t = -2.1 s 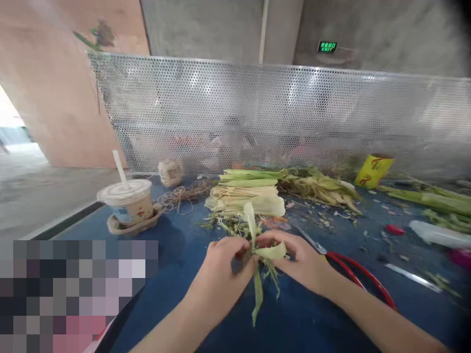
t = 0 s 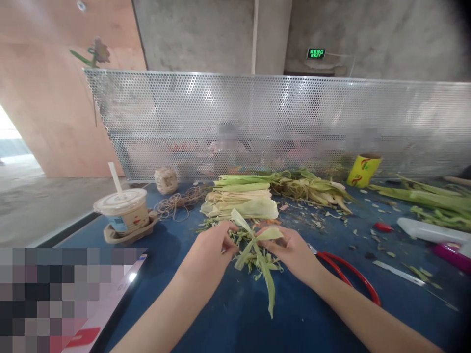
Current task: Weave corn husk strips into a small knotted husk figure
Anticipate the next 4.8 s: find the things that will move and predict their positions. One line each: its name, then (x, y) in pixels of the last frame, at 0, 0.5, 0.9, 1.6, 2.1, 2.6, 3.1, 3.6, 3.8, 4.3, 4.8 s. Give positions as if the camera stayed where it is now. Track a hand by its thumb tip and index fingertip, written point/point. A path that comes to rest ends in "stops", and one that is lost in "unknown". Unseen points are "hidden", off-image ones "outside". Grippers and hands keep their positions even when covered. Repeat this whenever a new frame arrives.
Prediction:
left hand: (233, 248)/(239, 236) (257, 239)/(260, 240) (255, 237)/(257, 230) (250, 235)/(250, 227) (252, 234)/(251, 229) (252, 238)/(250, 239) (252, 243)/(253, 233) (249, 231)/(254, 222) (252, 233)/(253, 226) (255, 245)/(255, 231) (255, 249)/(256, 234)
right hand: (261, 241)/(255, 242) (259, 240)/(255, 240) (262, 244)/(256, 234) (266, 240)/(251, 240) (269, 246)/(258, 242) (265, 255)/(256, 257) (265, 243)/(259, 245) (262, 249)/(250, 248) (261, 252)/(251, 250) (262, 243)/(260, 241) (259, 244)/(256, 236)

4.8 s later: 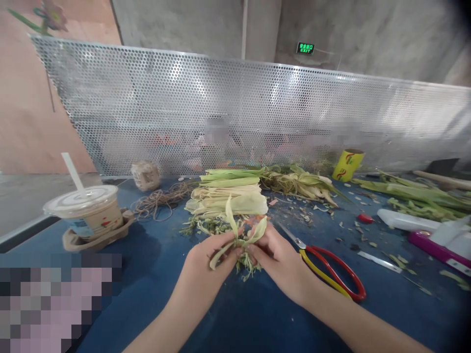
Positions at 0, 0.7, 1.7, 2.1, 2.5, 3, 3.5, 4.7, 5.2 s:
knotted corn husk figure: (240, 242) (235, 240) (239, 243) (239, 246) (244, 253) (247, 252) (246, 249) (247, 251) (250, 251)
left hand: (243, 251)/(244, 234) (237, 235)/(232, 230) (246, 244)/(241, 238) (244, 249)/(239, 240) (246, 261)/(246, 251) (247, 262)/(251, 256) (246, 255)/(244, 261) (250, 255)/(242, 262) (254, 258)/(256, 261)
right hand: (247, 245)/(245, 236) (255, 246)/(253, 217) (252, 238)/(246, 240) (254, 248)/(248, 251) (258, 261)/(253, 264) (253, 247)/(257, 248) (255, 249)/(260, 250) (253, 257)/(250, 256) (253, 252)/(255, 232)

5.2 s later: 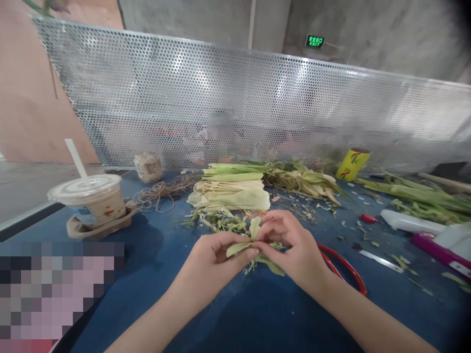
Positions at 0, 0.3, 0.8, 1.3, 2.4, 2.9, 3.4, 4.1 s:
left hand: (257, 252)/(258, 255) (250, 243)/(250, 261) (250, 245)/(257, 245) (246, 245)/(255, 242) (252, 248)/(258, 250) (251, 259)/(257, 247) (251, 256)/(254, 243) (243, 236)/(231, 229)
right hand: (255, 246)/(258, 227) (259, 245)/(251, 248) (263, 247)/(251, 249) (263, 252)/(251, 252) (258, 246)/(262, 255) (260, 252)/(246, 241) (258, 253)/(245, 242) (257, 242)/(257, 233)

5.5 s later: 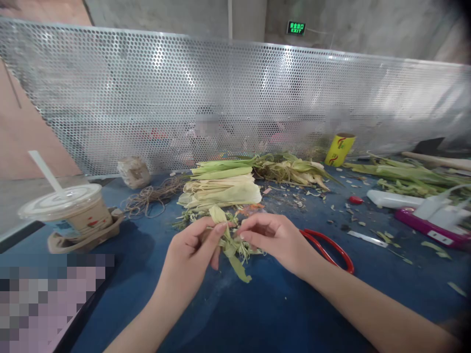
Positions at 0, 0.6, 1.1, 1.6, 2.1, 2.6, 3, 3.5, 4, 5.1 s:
knotted corn husk figure: (230, 239) (233, 241) (241, 244) (243, 234) (239, 245) (245, 239) (247, 238) (238, 241) stops
left hand: (224, 225)/(226, 237) (245, 246)/(240, 254) (242, 246)/(240, 270) (239, 241)/(229, 230) (227, 233)/(234, 245) (238, 247)/(216, 199) (236, 253)/(219, 210) (248, 246)/(246, 229) (239, 238)/(240, 244) (233, 230)/(233, 264)
right hand: (239, 236)/(237, 237) (249, 223)/(252, 231) (234, 272)/(227, 235) (240, 237)/(240, 232) (234, 254)/(242, 259) (237, 249)/(239, 243) (240, 237)/(243, 238) (240, 238)/(233, 234) (242, 235)/(235, 231) (237, 255)/(231, 235)

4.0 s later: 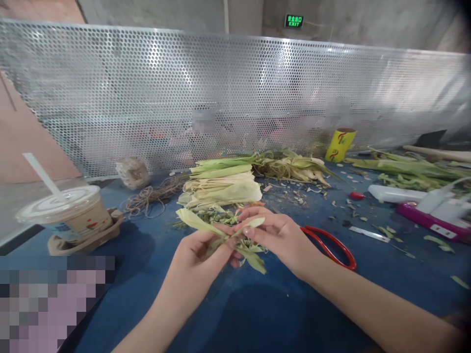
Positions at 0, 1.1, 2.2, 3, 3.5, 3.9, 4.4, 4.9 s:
knotted corn husk figure: (234, 238) (237, 238) (236, 235) (237, 248) (245, 256) (237, 240) (228, 239) (238, 239)
left hand: (239, 237)/(240, 243) (232, 229)/(233, 264) (249, 250)/(239, 261) (251, 247)/(242, 249) (257, 261)/(246, 272) (236, 233)/(233, 239) (225, 235)/(220, 258) (240, 246)/(225, 234)
right hand: (242, 234)/(235, 230) (237, 255)/(231, 234) (239, 241)/(246, 241) (245, 241)/(251, 246) (247, 247)/(262, 248) (233, 256)/(238, 249) (234, 259)/(243, 251) (234, 258)/(238, 245)

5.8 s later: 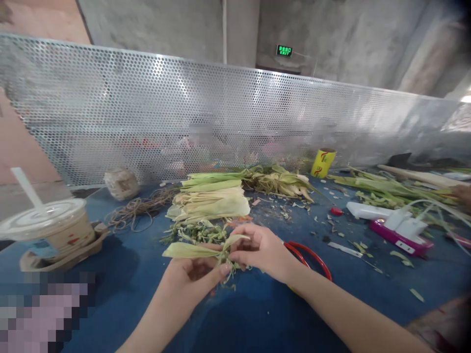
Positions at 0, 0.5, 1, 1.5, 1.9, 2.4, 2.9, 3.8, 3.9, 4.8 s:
knotted corn husk figure: (222, 254) (222, 264) (219, 262) (217, 257) (212, 249) (216, 237) (216, 239) (222, 257) (224, 260) (220, 267)
left hand: (234, 265)/(227, 262) (233, 264)/(231, 292) (235, 265)/(225, 266) (224, 251)/(225, 255) (218, 247)/(213, 247) (220, 262)/(215, 234) (220, 249)/(216, 226) (231, 265)/(228, 259) (233, 270)/(228, 264) (223, 258)/(226, 260)
right hand: (226, 259)/(231, 245) (231, 263)/(233, 240) (235, 262)/(237, 241) (236, 253)/(235, 234) (239, 243)/(237, 228) (239, 253)/(226, 250) (231, 274)/(219, 281) (234, 247)/(229, 252) (233, 247)/(230, 252) (243, 277)/(232, 279)

